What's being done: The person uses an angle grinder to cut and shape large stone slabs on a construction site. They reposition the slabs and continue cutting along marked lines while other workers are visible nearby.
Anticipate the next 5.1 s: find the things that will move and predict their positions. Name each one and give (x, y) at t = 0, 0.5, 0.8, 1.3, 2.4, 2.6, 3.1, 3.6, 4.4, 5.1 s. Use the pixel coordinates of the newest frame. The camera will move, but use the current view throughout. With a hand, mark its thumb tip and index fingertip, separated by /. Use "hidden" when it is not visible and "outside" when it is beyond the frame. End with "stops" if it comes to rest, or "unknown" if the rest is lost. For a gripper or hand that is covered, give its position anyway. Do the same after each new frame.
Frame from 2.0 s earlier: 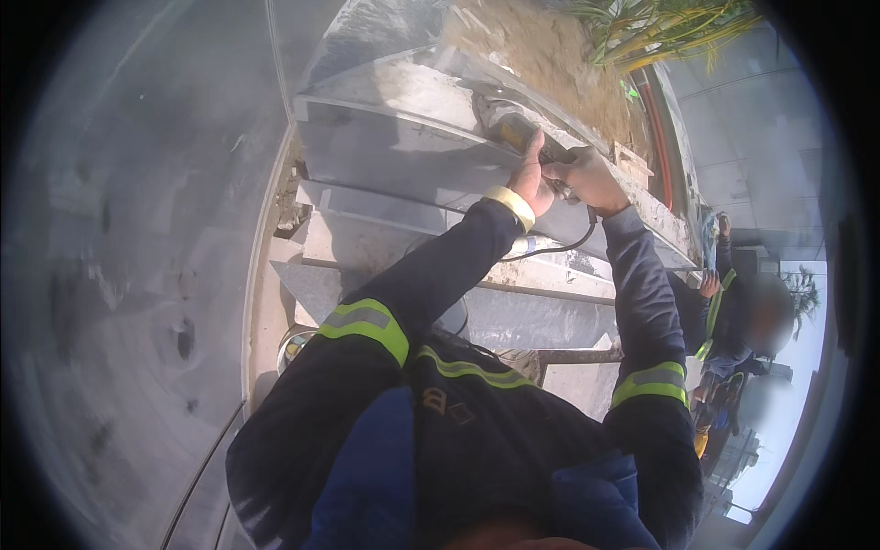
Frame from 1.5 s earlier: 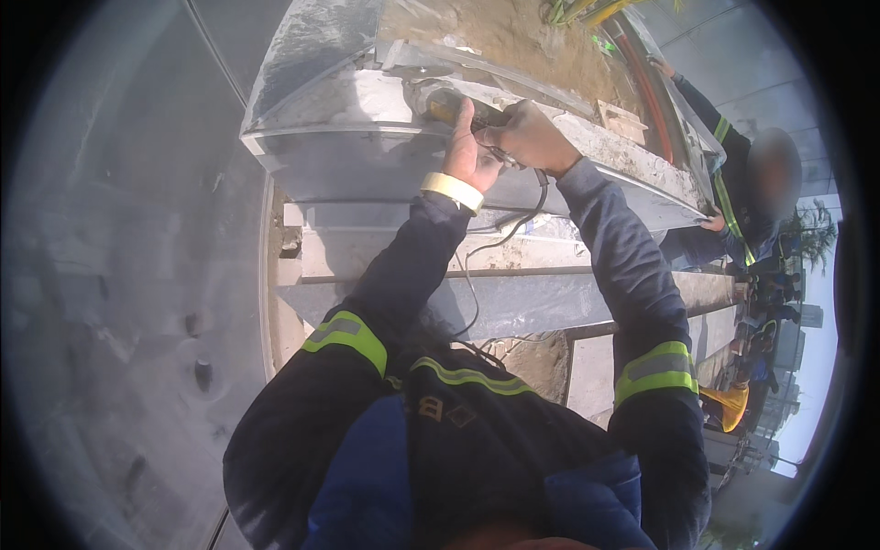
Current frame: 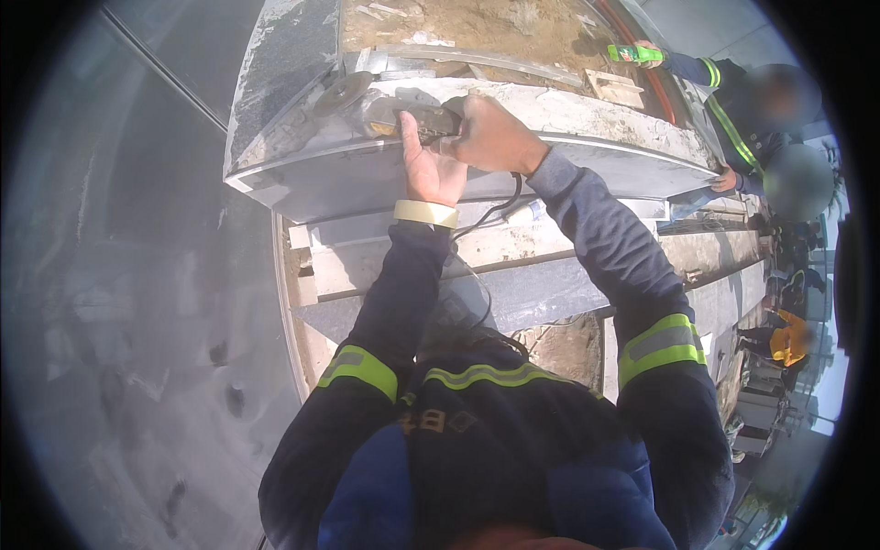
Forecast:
corded angle grinder: (413, 120) (549, 124) (565, 118) (542, 106) (626, 138) (632, 139) (575, 121) (441, 113) (479, 112) (539, 125)
long narrow knife: hidden hidden hidden hidden hidden hidden (310, 56) (375, 279) hidden hidden
left hand: (398, 114)/(443, 100) (548, 112)/(580, 116) (559, 105)/(579, 110) (538, 100)/(554, 104) (459, 80)/(443, 81) (447, 72)/(436, 69) (319, 82)/(304, 89) (409, 300)/(409, 302) (465, 122)/(466, 119) (513, 111)/(514, 123)
right hand: (446, 144)/(456, 128) (577, 151)/(590, 149) (583, 141)/(596, 145) (563, 130)/(571, 128) (643, 159)/(641, 159) (649, 160)/(645, 156) (609, 143)/(605, 137) (479, 128)/(474, 120) (476, 149)/(486, 136) (544, 116)/(525, 116)

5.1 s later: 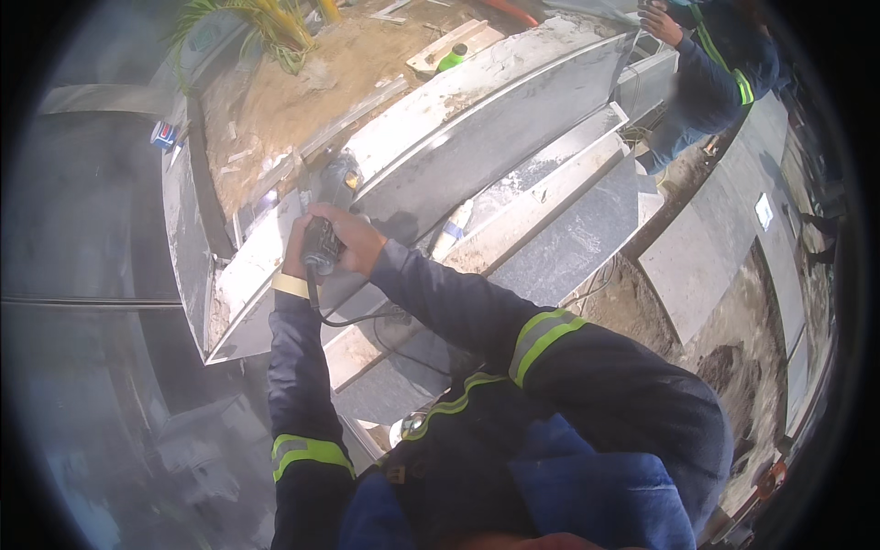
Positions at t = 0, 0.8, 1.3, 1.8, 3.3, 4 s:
corded angle grinder: (333, 203) (367, 148) (408, 115) (446, 86) (543, 31) (592, 18)
long narrow knife: hidden (238, 213) (232, 226) (229, 221) (241, 187) (239, 206)
left hand: (303, 216)/(322, 214) (249, 236)/(248, 242) (245, 240)/(247, 245) (245, 242)/(245, 248) (270, 205)/(267, 213) (265, 212)/(255, 222)
right hand: (315, 205)/(306, 218) (345, 146)/(338, 147) (393, 96)/(386, 97) (436, 68)/(428, 65) (541, 20)/(536, 20) (589, 5)/(584, 7)

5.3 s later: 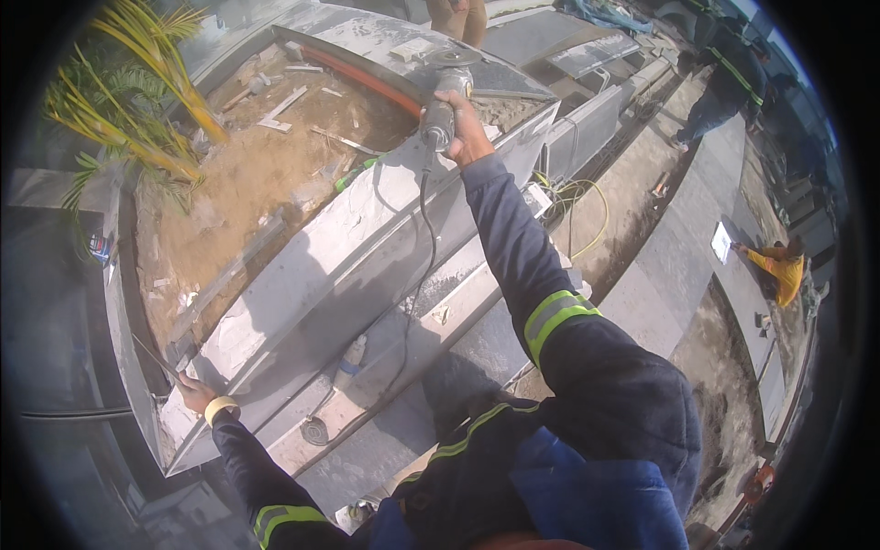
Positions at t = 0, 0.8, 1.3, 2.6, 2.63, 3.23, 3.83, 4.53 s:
corded angle grinder: (445, 99) (357, 206) (347, 221) (599, 253) (616, 255) (637, 323) (608, 290) (370, 409)
long narrow knife: (162, 362) (157, 362) (166, 360) (419, 158) (443, 137) (502, 216) (542, 278) (356, 418)
left hand: (180, 371)/(179, 372) (180, 373)/(179, 371) (184, 373)/(187, 369) (399, 236)/(394, 213) (414, 197)/(411, 169) (554, 189)/(546, 187) (559, 319)/(556, 323) (375, 444)/(360, 425)
right hand: (438, 94)/(434, 100) (352, 200)/(348, 206) (349, 213)/(339, 226) (569, 270)/(551, 267) (591, 273)/(575, 269) (630, 331)/(617, 329) (599, 308)/(581, 299) (392, 422)/(383, 408)

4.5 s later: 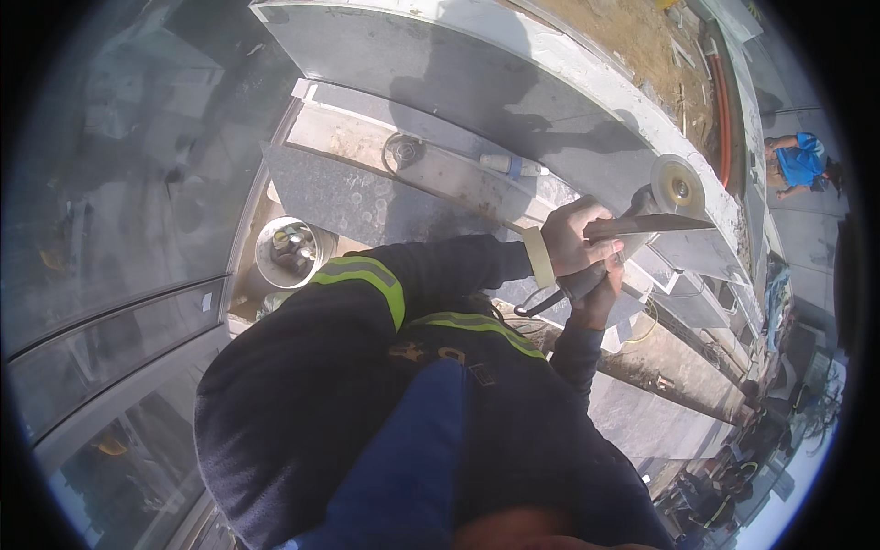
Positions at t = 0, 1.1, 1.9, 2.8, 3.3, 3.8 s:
corded angle grinder: (633, 231) (597, 188) (427, 184) (353, 165) (328, 160) (330, 135)
long narrow knife: (639, 225) (544, 196) (325, 249) (396, 286) hidden hidden
left hand: (619, 250)/(606, 223) (565, 266)/(552, 231) (347, 264)/(353, 267) (364, 256)/(374, 265) (360, 204)/(355, 201) (355, 237)/(354, 235)
right hand: (615, 252)/(598, 233) (626, 197)/(582, 188) (429, 203)/(426, 210) (354, 172)/(355, 183) (320, 173)/(325, 181) (342, 151)/(349, 134)

